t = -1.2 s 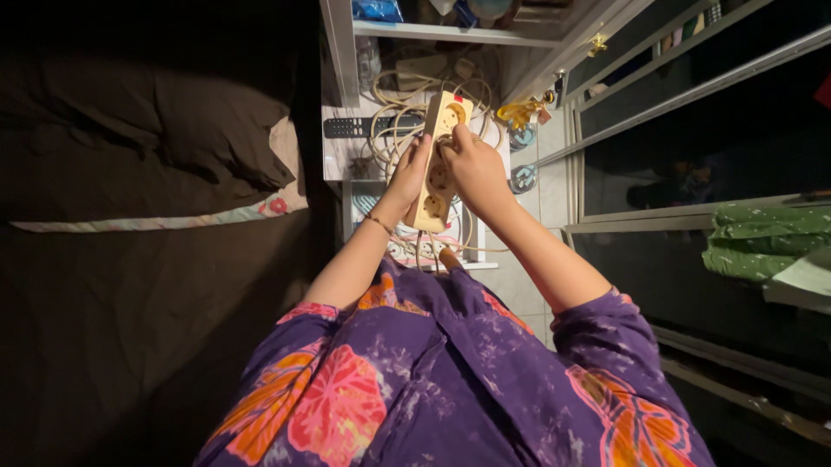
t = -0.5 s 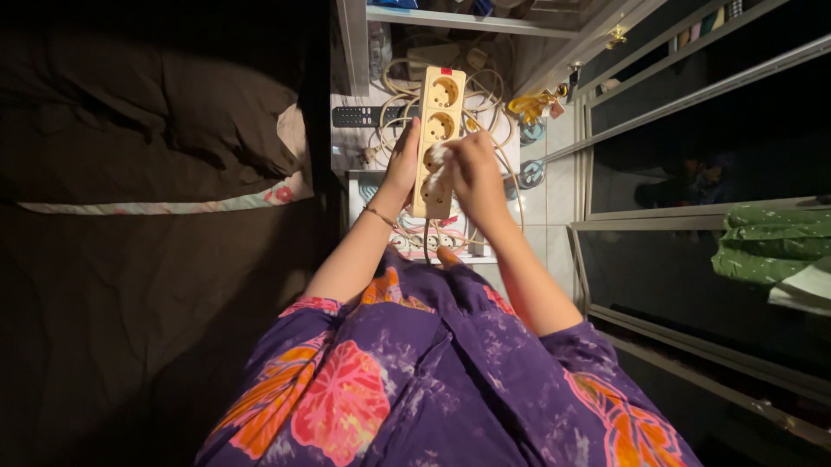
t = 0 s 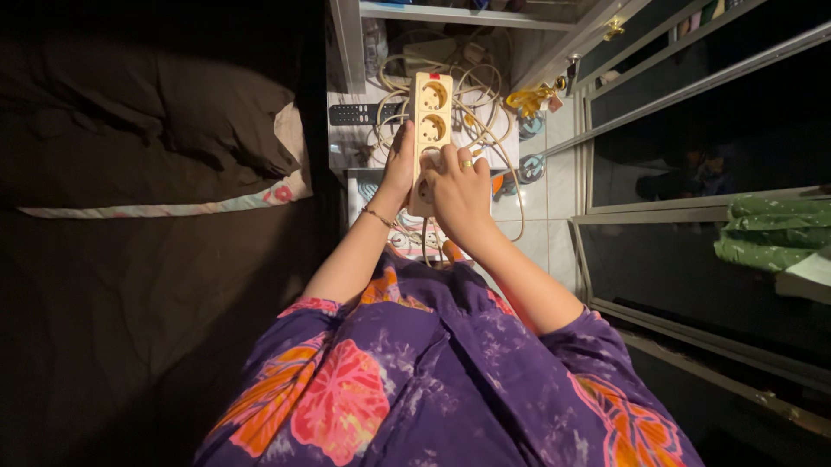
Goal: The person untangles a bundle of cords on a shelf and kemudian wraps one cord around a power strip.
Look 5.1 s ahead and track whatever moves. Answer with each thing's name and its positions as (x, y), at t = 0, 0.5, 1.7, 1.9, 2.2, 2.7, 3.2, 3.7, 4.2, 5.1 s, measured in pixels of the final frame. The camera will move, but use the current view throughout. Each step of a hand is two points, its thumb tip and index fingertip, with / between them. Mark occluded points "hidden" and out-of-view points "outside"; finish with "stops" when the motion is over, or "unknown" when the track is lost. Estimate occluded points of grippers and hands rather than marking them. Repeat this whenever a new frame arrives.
cream four-socket power strip: (431, 145) (433, 144) (422, 140) (429, 137) (432, 133) (436, 119) (437, 108) (449, 94) (460, 96) (473, 112)
crumpled white tissue: (430, 158) (432, 159) (433, 169) (433, 171) (472, 157) (479, 143) (429, 126) (451, 114) (449, 109) (466, 127)
left hand: (407, 124)/(429, 121) (411, 124)/(430, 122) (402, 127)/(410, 124) (406, 123)/(420, 118) (405, 114)/(430, 112) (414, 96)/(440, 99) (412, 85)/(434, 90) (415, 72)/(409, 58) (467, 144)/(464, 118) (465, 148)/(472, 136)
right hand: (437, 184)/(429, 167) (442, 180)/(431, 154) (430, 180)/(430, 168) (447, 169)/(443, 158) (482, 153)/(470, 146) (490, 142)/(485, 128) (449, 139)/(449, 114) (454, 144)/(453, 117) (465, 150)/(470, 118) (470, 167)/(477, 129)

